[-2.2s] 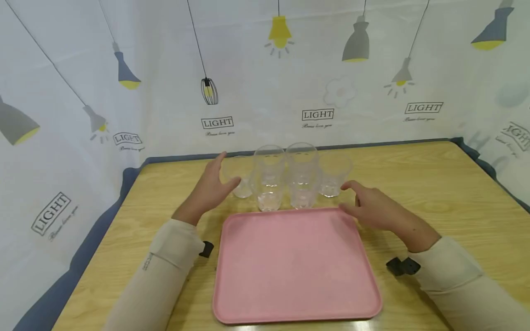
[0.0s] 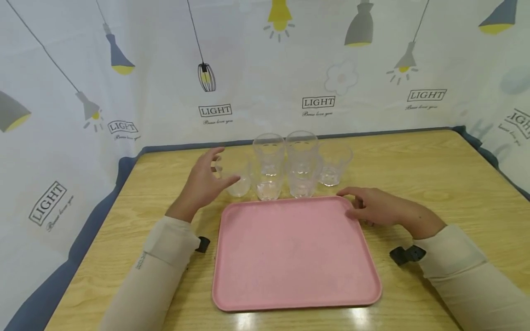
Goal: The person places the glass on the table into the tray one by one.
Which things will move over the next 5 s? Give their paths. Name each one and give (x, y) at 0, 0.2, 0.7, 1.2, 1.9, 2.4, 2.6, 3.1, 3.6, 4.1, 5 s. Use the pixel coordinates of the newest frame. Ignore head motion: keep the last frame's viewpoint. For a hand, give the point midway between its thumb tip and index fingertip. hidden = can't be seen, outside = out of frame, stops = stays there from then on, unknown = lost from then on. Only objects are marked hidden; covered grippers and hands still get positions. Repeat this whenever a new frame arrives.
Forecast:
clear drinking glass: (235, 174) (231, 177) (227, 181) (230, 185) (246, 208) stops
left hand: (235, 162) (230, 165) (227, 173) (228, 180) (243, 196) (246, 198) (245, 199) (244, 199) (245, 195) (249, 171) (269, 162)

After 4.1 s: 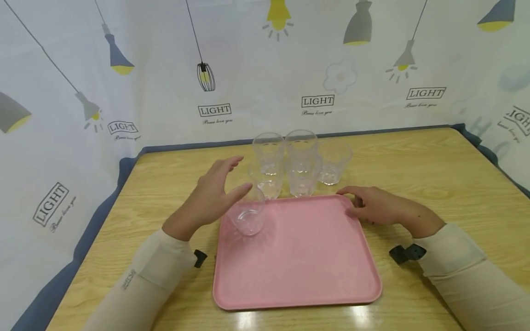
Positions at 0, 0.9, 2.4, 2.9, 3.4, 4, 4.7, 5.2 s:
clear drinking glass: (267, 178) (267, 178) (268, 179) (268, 178) (267, 172) (265, 164) (266, 164) (270, 169)
left hand: (249, 170) (269, 161) (268, 168) (268, 169) (268, 163) (267, 157) (269, 159) (273, 167)

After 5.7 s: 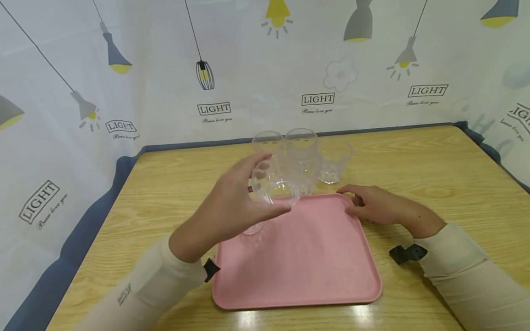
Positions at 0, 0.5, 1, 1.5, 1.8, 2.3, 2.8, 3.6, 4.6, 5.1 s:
clear drinking glass: (277, 181) (280, 202) (271, 224) (260, 235) (251, 240) (243, 250) stops
left hand: (282, 180) (284, 201) (274, 220) (264, 228) (256, 232) (248, 243) (247, 246) (247, 245) (233, 214) (232, 187)

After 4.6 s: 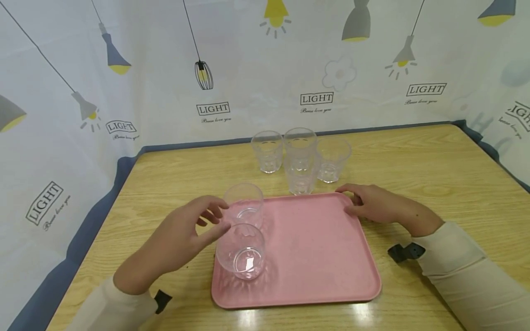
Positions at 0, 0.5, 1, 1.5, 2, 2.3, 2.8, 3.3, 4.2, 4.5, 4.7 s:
left hand: (233, 213) (231, 186) (245, 165) (254, 156) (264, 144) (268, 141) (266, 140) (270, 136) (275, 145) stops

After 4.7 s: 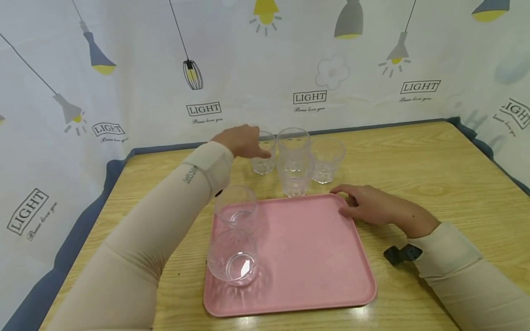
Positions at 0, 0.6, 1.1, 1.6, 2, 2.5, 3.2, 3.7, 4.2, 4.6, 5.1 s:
clear drinking glass: (262, 153) (262, 153) (257, 156) (256, 154) (257, 161) (261, 170) (264, 182) (272, 193) (280, 202) (282, 204) (283, 205)
left hand: (265, 148) (265, 148) (264, 147) (260, 147) (261, 154) (264, 164) (267, 175) (276, 185) (283, 195) (286, 198) (286, 199)

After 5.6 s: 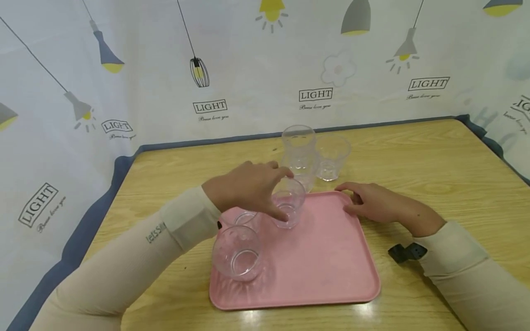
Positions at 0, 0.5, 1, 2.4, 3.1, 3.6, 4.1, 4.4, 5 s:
left hand: (291, 195) (275, 162) (225, 176) (228, 202) (227, 203) (228, 201) stops
right hand: (336, 198) (335, 198) (336, 198) (342, 156) (331, 147) (332, 146) (333, 147) (331, 150) (335, 152)

